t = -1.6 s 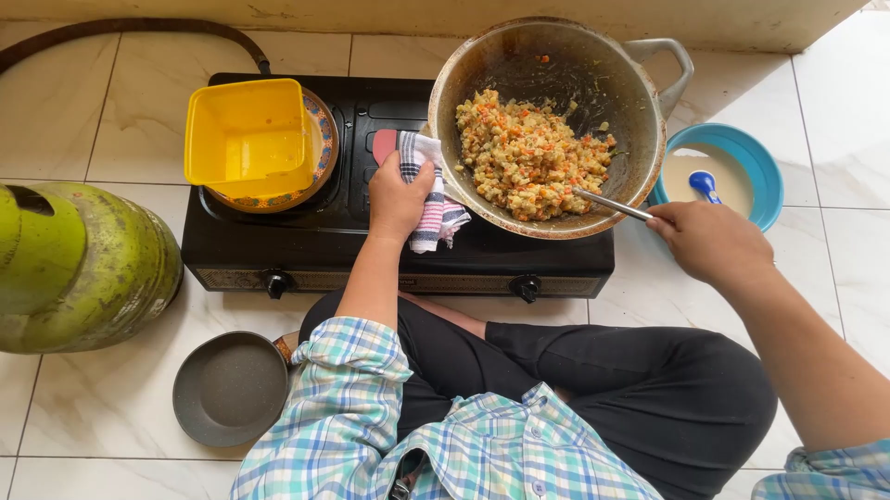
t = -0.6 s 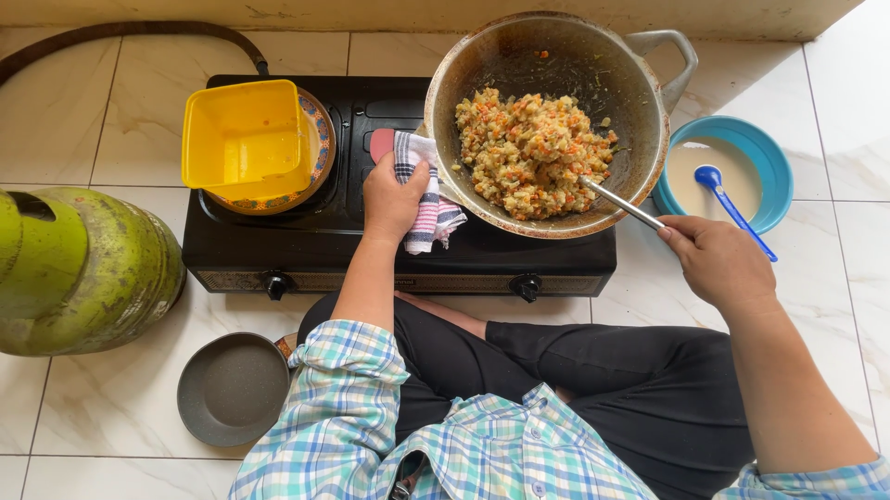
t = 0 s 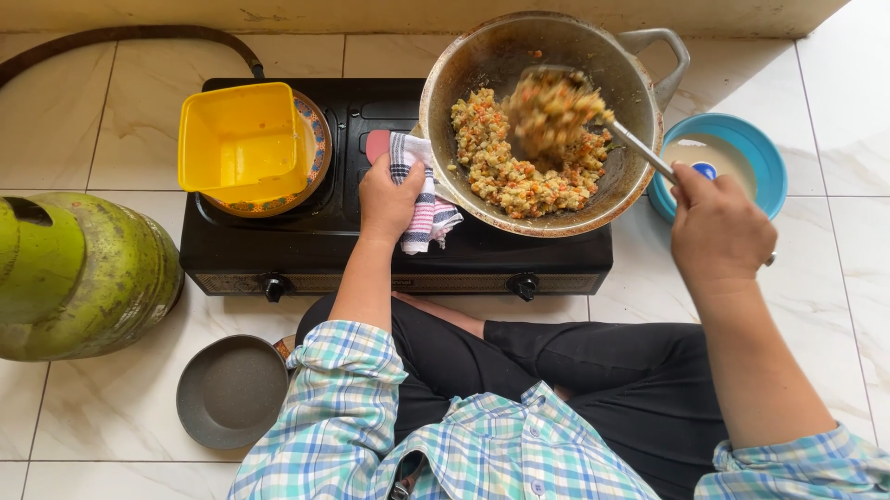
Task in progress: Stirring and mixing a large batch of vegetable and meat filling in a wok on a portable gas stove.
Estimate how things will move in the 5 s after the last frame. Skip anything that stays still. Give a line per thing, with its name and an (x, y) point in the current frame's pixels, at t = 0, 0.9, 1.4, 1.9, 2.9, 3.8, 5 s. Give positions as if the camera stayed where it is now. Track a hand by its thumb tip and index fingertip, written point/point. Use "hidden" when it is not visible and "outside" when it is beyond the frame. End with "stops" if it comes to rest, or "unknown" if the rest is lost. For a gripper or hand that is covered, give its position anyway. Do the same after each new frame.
metal slotted spatula: (629, 140) (639, 185) (624, 140) (647, 150) (646, 52) (668, 181) (564, 233)
right hand: (679, 190)/(678, 172) (703, 245)/(698, 221) (668, 179)/(658, 176) (695, 196)/(688, 185) (728, 64)/(691, 55) (753, 220)/(718, 198) (581, 258)/(587, 247)

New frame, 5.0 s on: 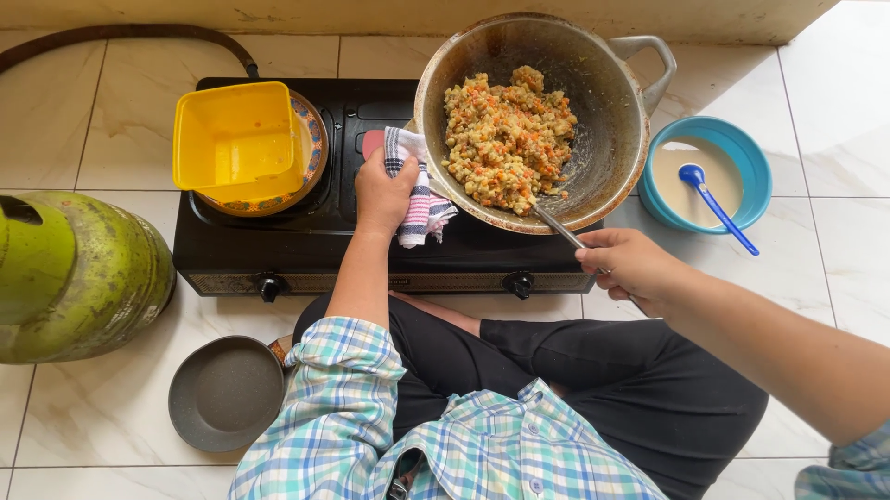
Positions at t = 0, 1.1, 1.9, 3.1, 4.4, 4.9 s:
metal slotted spatula: (559, 231) (605, 166) (564, 207) (585, 177) (596, 193) (586, 190)
right hand: (576, 255)/(581, 244) (643, 211)/(614, 210) (622, 220)/(605, 215) (630, 209)/(627, 207) (672, 214)/(659, 217) (661, 194)/(644, 196)

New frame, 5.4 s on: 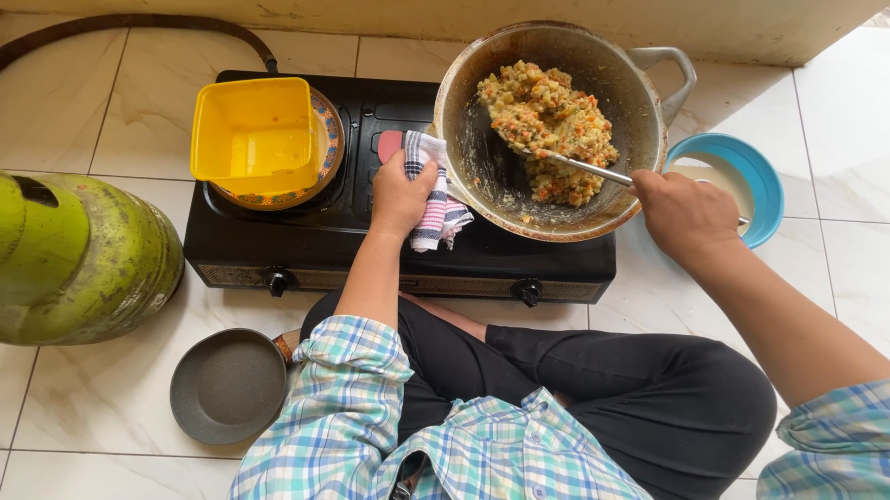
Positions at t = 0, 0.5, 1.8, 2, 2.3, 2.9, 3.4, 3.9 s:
metal slotted spatula: (601, 172) (618, 165) (618, 174) (604, 173) (586, 188) (608, 215) (548, 193) (580, 144)
right hand: (636, 191)/(648, 194) (670, 196)/(666, 205) (650, 210)/(650, 219) (629, 205)/(639, 224) (619, 218)/(626, 231) (654, 236)/(650, 231) (588, 210)/(591, 214) (617, 173)/(621, 180)

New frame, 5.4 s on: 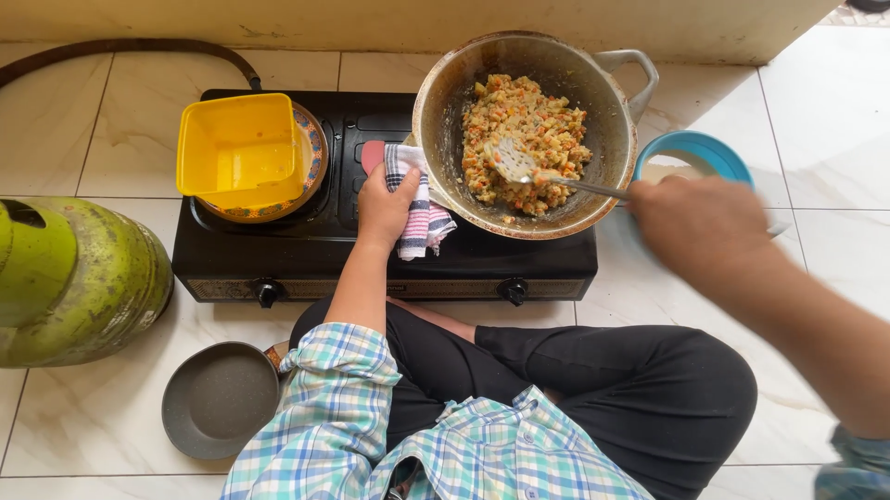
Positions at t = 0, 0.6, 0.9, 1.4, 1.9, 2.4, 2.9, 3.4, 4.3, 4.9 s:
metal slotted spatula: (595, 189) (649, 47) (591, 88) (584, 140) (647, 85) (636, 109) (605, 183) (582, 201) (590, 201) (601, 185)
right hand: (664, 202)/(645, 213) (715, 44)/(715, 57) (626, 82)/(639, 98) (641, 141)/(627, 146) (723, 83)/(715, 80) (703, 130)/(691, 132) (654, 212)/(645, 214) (607, 204)/(604, 214) (631, 214)/(617, 225) (645, 208)/(631, 219)

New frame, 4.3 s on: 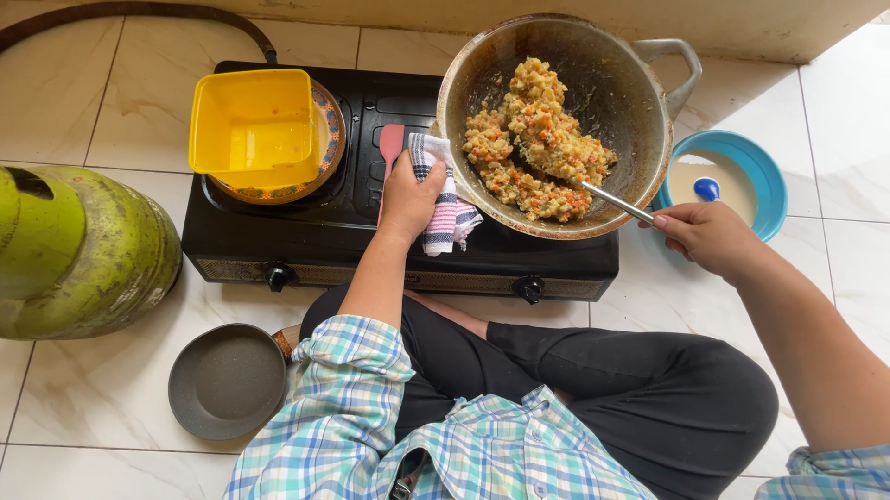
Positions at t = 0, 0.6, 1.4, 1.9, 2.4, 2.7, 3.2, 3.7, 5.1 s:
metal slotted spatula: (615, 201) (628, 186) (667, 168) (647, 174) (598, 162) (588, 186) (713, 107) (665, 183) (584, 184)
right hand: (658, 218)/(641, 229) (674, 213)/(657, 223) (704, 217)/(675, 228) (691, 231)/(684, 222) (636, 212)/(629, 191) (665, 217)/(624, 199) (795, 119)/(774, 122) (726, 239)/(696, 234) (638, 203)/(625, 202)

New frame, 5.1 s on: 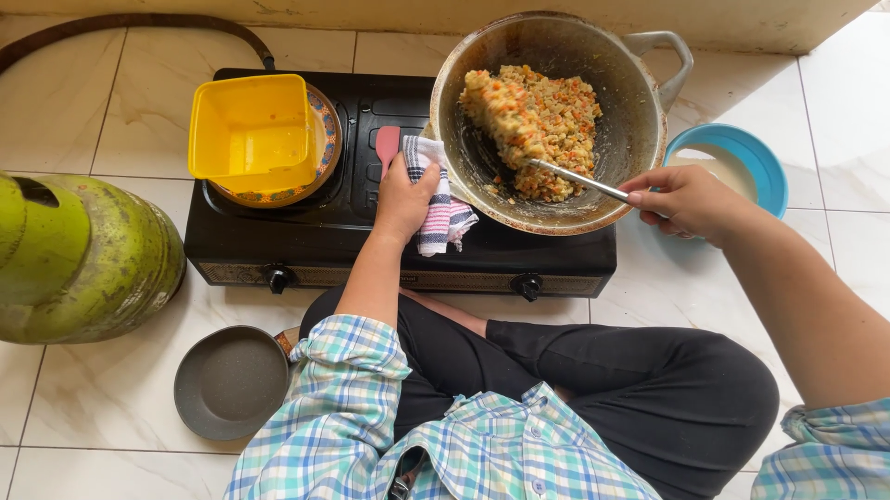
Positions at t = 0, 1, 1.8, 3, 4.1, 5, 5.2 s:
metal slotted spatula: (577, 179) (645, 182) (552, 161) (546, 207) (581, 200) (571, 149) (583, 153)
right hand: (631, 197)/(618, 196) (708, 242)/(694, 219) (594, 208)/(580, 183) (622, 265)/(587, 226) (632, 259)/(612, 225) (602, 192)/(593, 168) (617, 209)/(607, 183)

